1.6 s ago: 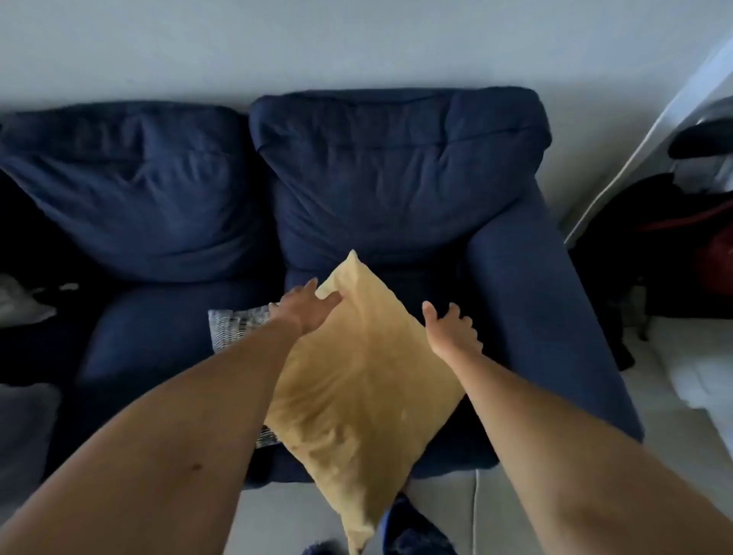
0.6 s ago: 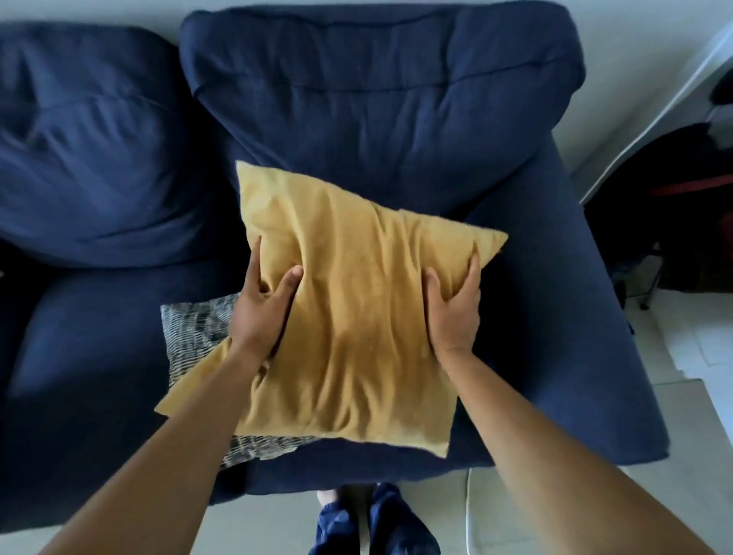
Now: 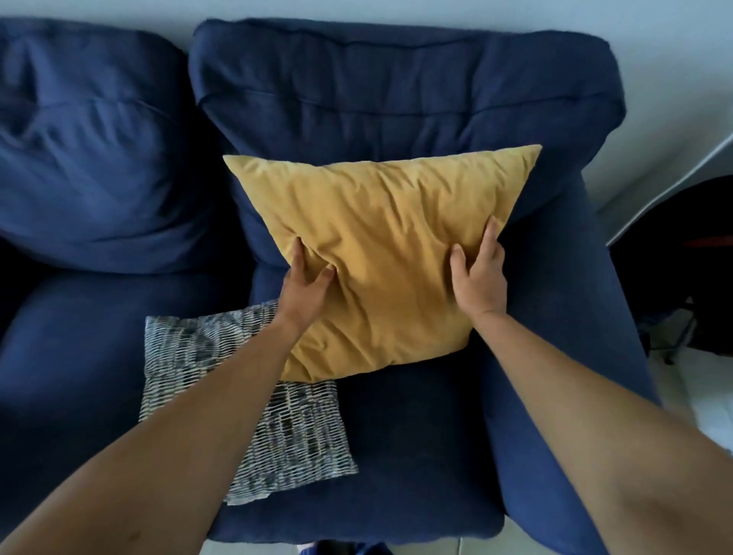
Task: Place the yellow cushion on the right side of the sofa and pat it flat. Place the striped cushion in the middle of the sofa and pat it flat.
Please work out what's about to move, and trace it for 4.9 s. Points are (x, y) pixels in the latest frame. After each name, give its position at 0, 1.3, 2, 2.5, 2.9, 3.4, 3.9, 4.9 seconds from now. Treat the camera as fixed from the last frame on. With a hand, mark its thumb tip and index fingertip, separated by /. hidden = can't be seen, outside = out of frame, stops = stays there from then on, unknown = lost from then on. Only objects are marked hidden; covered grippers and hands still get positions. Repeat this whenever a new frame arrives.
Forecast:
yellow cushion: (384, 261) (393, 284) stops
black and white striped cushion: (252, 400) (190, 406) (81, 398) (2, 272) outside outside outside outside
left hand: (332, 264)/(296, 238) (175, 388)/(148, 358) (59, 356)/(41, 332) outside outside outside (14, 197)/(9, 164) (41, 225)/(31, 191)
right hand: (455, 246)/(493, 219) (260, 381)/(296, 353) (172, 358)/(223, 343) (114, 273)/(155, 247) (116, 236)/(165, 215) (115, 184)/(145, 159) (30, 197)/(15, 159) (65, 238)/(51, 200)

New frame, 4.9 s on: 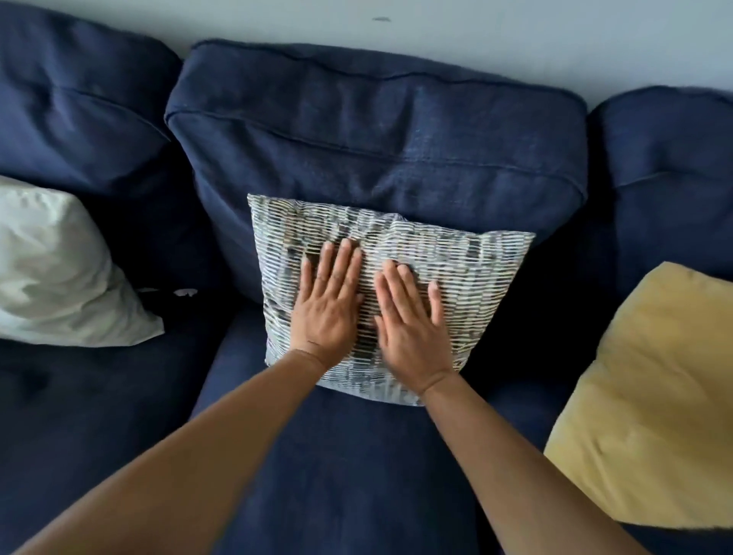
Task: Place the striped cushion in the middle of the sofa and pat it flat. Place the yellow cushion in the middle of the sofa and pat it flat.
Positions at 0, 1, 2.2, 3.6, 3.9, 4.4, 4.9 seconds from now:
yellow cushion: (670, 400) (670, 400) (670, 400) (670, 400) (670, 400) (647, 377) (626, 381)
black and white striped cushion: (378, 298) (370, 297) (373, 295) (353, 298) stops
left hand: (356, 291)/(353, 250) (287, 274)/(243, 250) (358, 318)/(344, 272) (372, 296)/(365, 268) (502, 345)/(502, 319) outside/(682, 282) outside/(665, 285)
right hand: (383, 311)/(387, 268) (454, 285)/(499, 260) (396, 323)/(416, 275) (543, 306)/(551, 281) (713, 361)/(688, 344) outside outside

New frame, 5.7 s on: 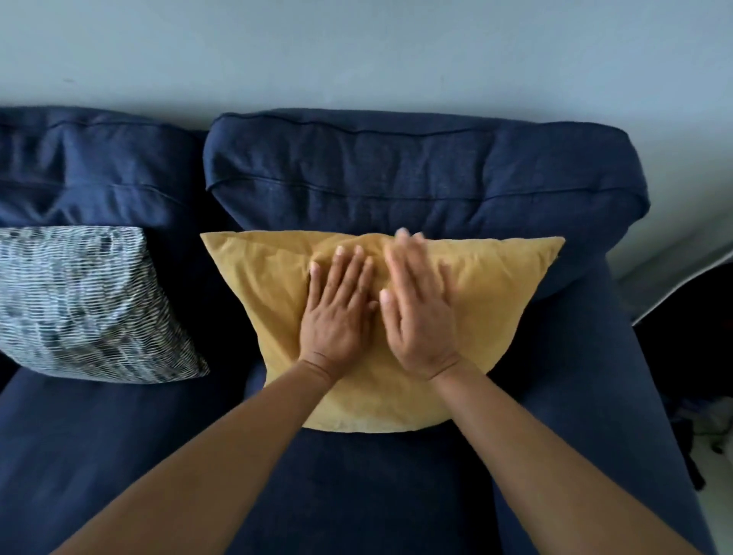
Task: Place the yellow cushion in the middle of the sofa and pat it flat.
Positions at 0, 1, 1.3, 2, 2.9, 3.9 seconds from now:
yellow cushion: (384, 320) (390, 304) (397, 305) (393, 307) (401, 299) (385, 314)
left hand: (373, 296)/(366, 257) (307, 263)/(286, 225) (304, 262)/(283, 226) (408, 337)/(402, 294) (311, 312)/(292, 276) (364, 278)/(343, 230)
right hand: (388, 285)/(396, 240) (470, 250)/(505, 222) (324, 289)/(329, 242) (445, 256)/(472, 221) (445, 320)/(483, 286) (406, 307)/(425, 254)

